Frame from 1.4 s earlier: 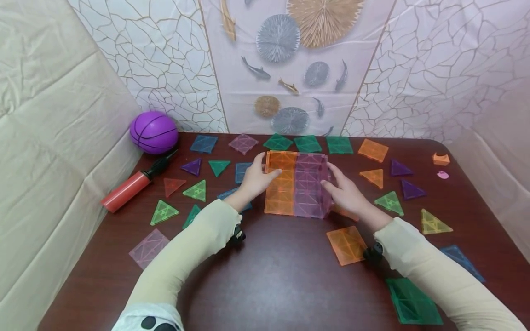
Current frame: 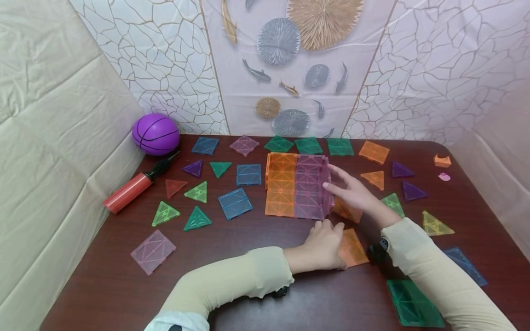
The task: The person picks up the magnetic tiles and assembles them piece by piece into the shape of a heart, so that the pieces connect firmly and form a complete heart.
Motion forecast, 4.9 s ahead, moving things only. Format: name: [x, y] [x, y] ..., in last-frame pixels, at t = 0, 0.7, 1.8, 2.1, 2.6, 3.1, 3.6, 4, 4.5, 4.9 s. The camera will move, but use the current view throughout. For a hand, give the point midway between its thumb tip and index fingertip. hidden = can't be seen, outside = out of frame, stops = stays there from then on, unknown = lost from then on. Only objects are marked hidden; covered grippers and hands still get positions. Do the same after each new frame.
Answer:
orange square magnetic tile: [350, 247] [301, 240] [258, 196] [261, 192] [266, 193] stops
orange square magnetic tile: [348, 210] [348, 210] [348, 210] [348, 210] [348, 210] [348, 210] [348, 210] [348, 210] [351, 204] [351, 225]
left hand: [348, 245] [304, 230] [261, 190] [267, 190] [273, 191] [277, 186] [331, 194] [373, 239] [371, 237] [358, 253]

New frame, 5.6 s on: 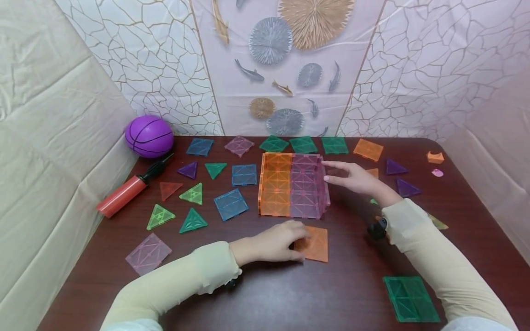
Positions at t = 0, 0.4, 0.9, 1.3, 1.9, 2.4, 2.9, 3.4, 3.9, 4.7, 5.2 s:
orange square magnetic tile: [311, 244] [312, 244] [299, 238] [282, 226] [279, 220] [276, 210] stops
purple square magnetic tile: [148, 255] [148, 255] [148, 255] [148, 255] [148, 255] [148, 255] [148, 255] [148, 255] [150, 254] [169, 262] [236, 239]
left hand: [314, 248] [316, 243] [303, 230] [288, 220] [284, 213] [281, 205] [265, 202] [177, 224] [155, 248] [171, 253] [237, 234]

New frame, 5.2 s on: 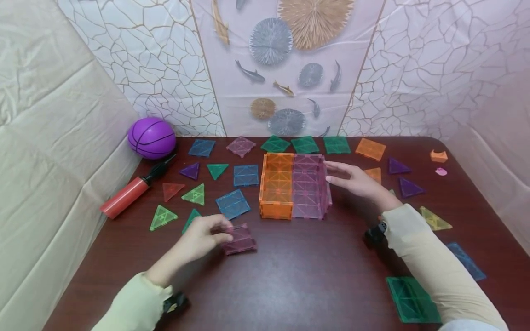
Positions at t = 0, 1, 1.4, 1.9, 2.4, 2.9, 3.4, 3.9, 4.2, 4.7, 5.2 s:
orange and purple magnetic tile box: [295, 187] [295, 187] [295, 187] [295, 187] [296, 187] [297, 201] [296, 217] stops
orange square magnetic tile: [261, 198] [261, 198] [261, 198] [261, 198] [261, 197] [261, 215] [260, 231] stops
orange square magnetic tile: [276, 211] [276, 211] [276, 211] [276, 211] [278, 211] [279, 229] [277, 249] stops
purple square magnetic tile: [238, 239] [314, 217] [311, 213] [311, 213] [312, 213] [315, 230] [316, 250] stops
left hand: [238, 234] [317, 212] [317, 206] [283, 157] [270, 158] [270, 173] [267, 187] [252, 149] [247, 142] [249, 145] [248, 147]
right hand: [329, 170] [329, 170] [329, 170] [331, 165] [329, 159] [330, 171] [330, 185] [331, 187] [332, 189] stops

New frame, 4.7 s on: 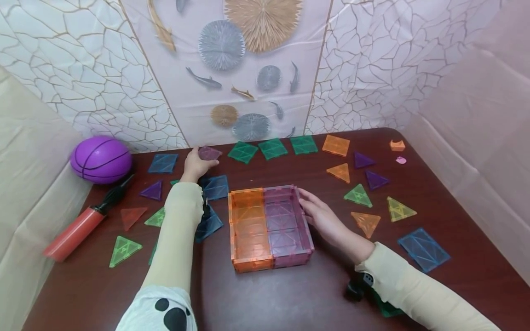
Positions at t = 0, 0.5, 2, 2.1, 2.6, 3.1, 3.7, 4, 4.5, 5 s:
purple square magnetic tile: [208, 154] [209, 156] [282, 198] [282, 200] stops
left hand: [213, 153] [213, 156] [284, 195] [284, 196] [282, 197] [249, 178] [237, 190] stops
right hand: [302, 193] [303, 194] [303, 193] [303, 193] [303, 193] [302, 192] [305, 182] [317, 157] [328, 149] [333, 152]

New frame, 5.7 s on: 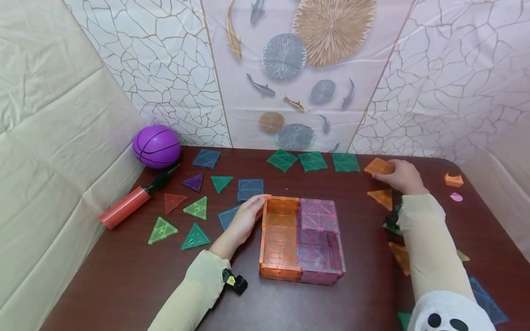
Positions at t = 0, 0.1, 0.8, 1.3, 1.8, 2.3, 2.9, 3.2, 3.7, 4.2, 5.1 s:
orange square magnetic tile: [379, 166] [379, 166] [326, 170] [292, 202] [284, 211] stops
blue square magnetic tile: [229, 219] [229, 219] [229, 219] [229, 219] [229, 219] [229, 219] [229, 219] [229, 219] [239, 223] [235, 218] [290, 252]
left hand: [274, 197] [274, 197] [274, 196] [274, 196] [274, 196] [275, 193] [258, 200] [249, 214] [244, 220] [239, 217] [292, 245]
right hand: [384, 170] [384, 168] [332, 172] [296, 202] [288, 212] [303, 208] [328, 210] [334, 213] [340, 220] stops

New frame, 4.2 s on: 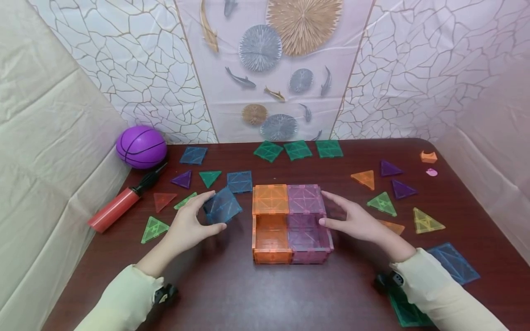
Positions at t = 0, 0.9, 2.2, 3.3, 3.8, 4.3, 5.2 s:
blue square magnetic tile: [222, 207] [274, 233] stops
blue square magnetic tile: [239, 181] [239, 181] [241, 182] [244, 164] [298, 198] [317, 230] [311, 230]
left hand: [228, 208] [280, 230] [252, 174] [253, 167] [302, 201] [325, 230] [256, 198]

